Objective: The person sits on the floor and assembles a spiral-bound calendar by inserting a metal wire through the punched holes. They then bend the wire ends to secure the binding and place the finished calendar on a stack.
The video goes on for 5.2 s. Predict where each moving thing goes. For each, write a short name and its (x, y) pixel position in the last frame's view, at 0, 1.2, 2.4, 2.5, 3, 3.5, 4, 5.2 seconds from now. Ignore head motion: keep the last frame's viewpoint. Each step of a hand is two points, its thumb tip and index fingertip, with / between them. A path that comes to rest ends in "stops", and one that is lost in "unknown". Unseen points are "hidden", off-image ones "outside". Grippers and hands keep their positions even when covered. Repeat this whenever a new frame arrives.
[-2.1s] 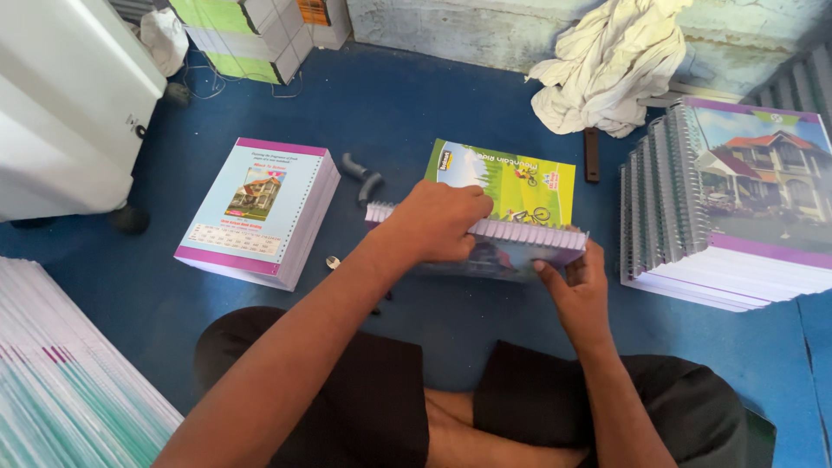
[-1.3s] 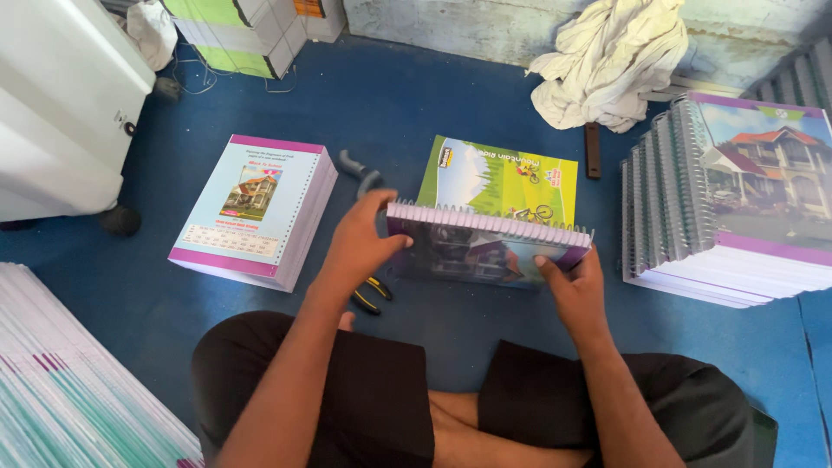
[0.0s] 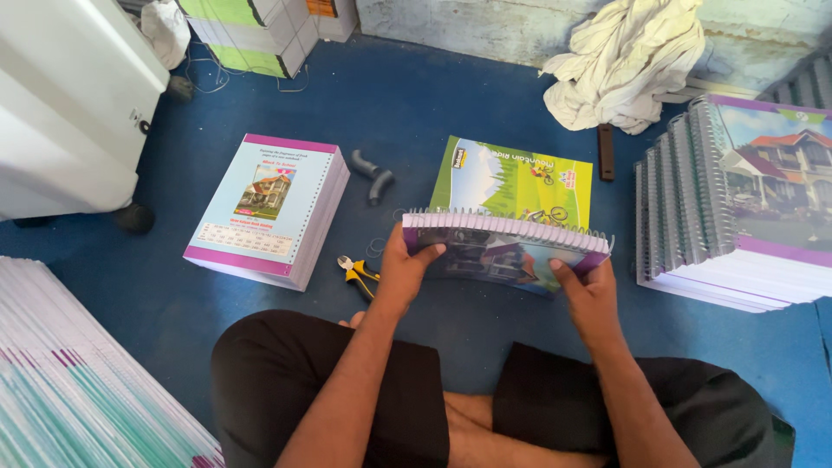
left hand: (443, 246)/(431, 225) (413, 246)/(398, 203) (596, 259)/(594, 234) (599, 256)/(590, 241) (601, 254)/(603, 236) (602, 251)/(602, 235) (600, 249)/(601, 235) (602, 257)/(609, 236)
right hand: (555, 261)/(568, 244) (565, 259)/(572, 243) (619, 256)/(621, 243) (611, 254)/(608, 250) (612, 252)/(606, 243) (609, 250)/(604, 247) (610, 249)/(603, 250) (620, 245)/(610, 243)

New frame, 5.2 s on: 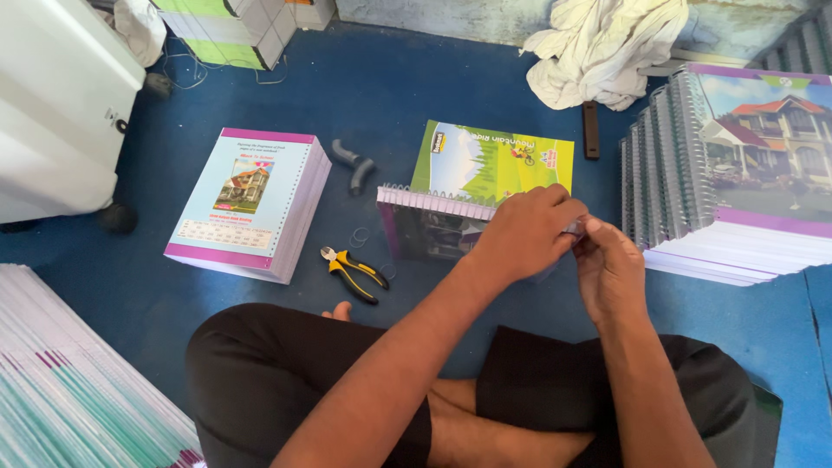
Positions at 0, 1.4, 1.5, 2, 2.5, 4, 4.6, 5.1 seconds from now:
spiral-bound calendar with purple-edged house cover: (469, 233) (481, 232) (487, 238) (480, 232) (487, 232) (492, 226) (490, 234) (497, 207)
left hand: (574, 238)/(581, 216) (499, 248)/(500, 195) (445, 233)/(449, 182) (417, 222)/(398, 188) (421, 229)/(405, 204) (419, 234)/(416, 211) (425, 229)/(421, 218) (425, 201)/(406, 180)
right hand: (594, 225)/(584, 223) (543, 248)/(563, 215) (541, 246)/(561, 218) (528, 248)/(541, 230) (540, 242)/(554, 219) (544, 252)/(548, 238) (548, 248)/(556, 237) (552, 216)/(561, 207)

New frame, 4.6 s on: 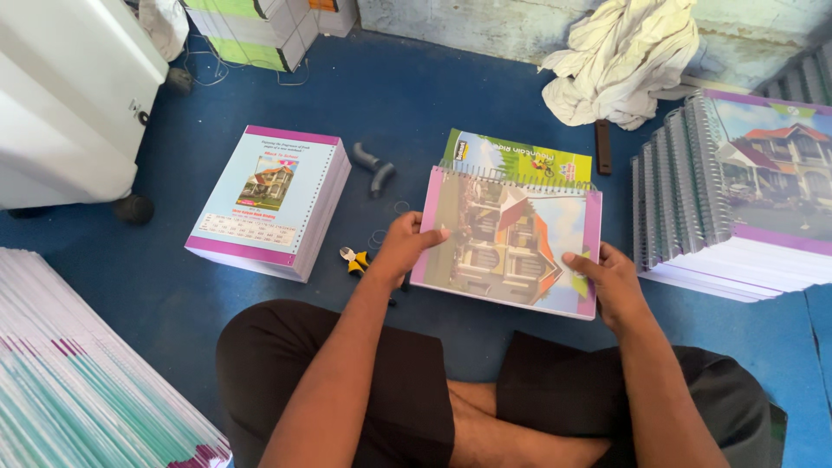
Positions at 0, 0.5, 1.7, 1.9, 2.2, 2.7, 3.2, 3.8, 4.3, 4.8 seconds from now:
spiral-bound calendar with purple-edged house cover: (508, 242) (516, 215) (519, 210) (521, 206) (531, 208) (548, 217) (541, 223) (525, 245) (522, 244) (525, 253)
left hand: (446, 234)/(440, 223) (447, 207)/(427, 185) (437, 215)/(437, 195) (426, 202)/(444, 195) (444, 235)/(455, 195) (459, 208)/(454, 178) (449, 199)/(441, 173) (454, 219)/(449, 199) (465, 238)/(449, 215) (465, 250)/(463, 223)
right hand: (566, 257)/(572, 247) (572, 226)/(578, 219) (616, 256)/(586, 238) (607, 285)/(598, 229) (594, 267)/(612, 227) (617, 244)/(645, 219) (622, 238)/(642, 219) (594, 244)/(603, 233) (576, 262)/(593, 245) (576, 274)/(584, 252)

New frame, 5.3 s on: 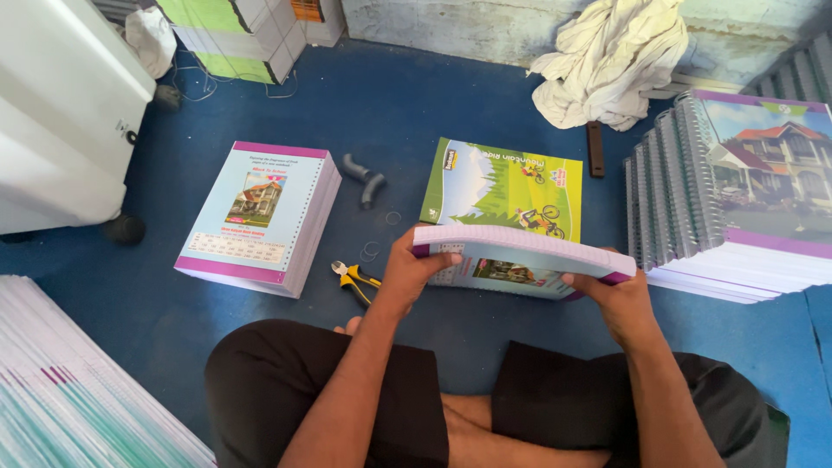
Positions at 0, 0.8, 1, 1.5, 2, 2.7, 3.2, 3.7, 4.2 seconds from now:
spiral-bound calendar with purple-edged house cover: (516, 261) (513, 263) (505, 265) (505, 265) (514, 275) (574, 169) (512, 192) (500, 224) (498, 237)
left hand: (458, 259)/(450, 233) (460, 258)/(449, 236) (459, 260)/(449, 237) (458, 261)/(449, 239) (458, 255)/(446, 224) (434, 236)/(429, 224) (483, 246)/(497, 249) (458, 242)/(495, 241) (465, 244)/(470, 239)
right hand: (566, 279)/(574, 256) (580, 257)/(590, 233) (546, 282)/(560, 234) (517, 275)/(516, 252) (522, 280)/(531, 262) (584, 174)/(605, 150) (533, 218)/(545, 206) (492, 263)/(497, 247) (495, 261)/(512, 246)

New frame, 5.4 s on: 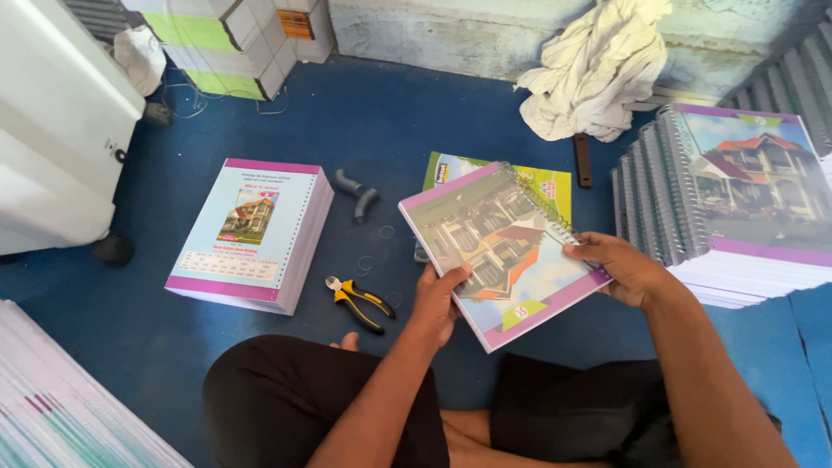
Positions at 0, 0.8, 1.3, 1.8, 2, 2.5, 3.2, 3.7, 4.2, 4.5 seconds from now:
spiral-bound calendar with purple-edged house cover: (504, 252) (623, 207) (800, 165) (801, 175) (788, 177) (787, 171) (783, 169) stops
left hand: (466, 268)/(462, 254) (558, 216)/(549, 196) (735, 161)/(724, 148) (741, 173)/(699, 158) (741, 175)/(698, 159) (726, 162)/(701, 166) (708, 200)/(671, 202) (607, 304)/(606, 280) (623, 314)/(625, 284) (630, 313)/(633, 271)
right hand: (565, 246)/(562, 246) (705, 236)/(692, 226) outside outside outside outside outside (786, 213)/(786, 209) stops

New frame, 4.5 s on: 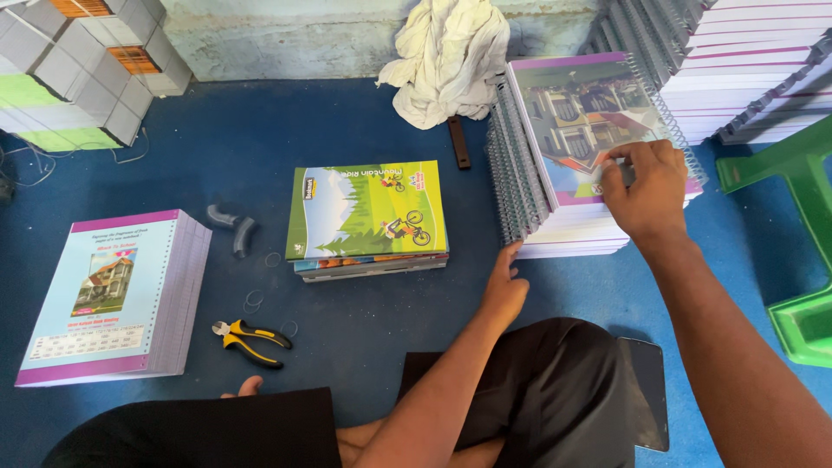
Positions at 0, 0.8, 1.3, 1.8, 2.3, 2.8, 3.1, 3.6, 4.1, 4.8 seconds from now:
left hand: (522, 285)/(519, 243) (531, 236)/(520, 249) (525, 234)/(530, 214) (551, 207)/(538, 223) (575, 210)/(540, 185) (569, 218)/(541, 184) (575, 230)/(538, 184) (406, 240)/(397, 212) (290, 275)/(271, 246) (318, 290)/(286, 247)
right hand: (609, 166)/(613, 161) (609, 167)/(613, 162) (609, 167)/(613, 162) (609, 168)/(614, 162) (651, 163)/(663, 148) (676, 159)/(699, 150) (675, 160)/(704, 147) (614, 159)/(636, 131) (440, 247)/(446, 219) (443, 262)/(451, 234)

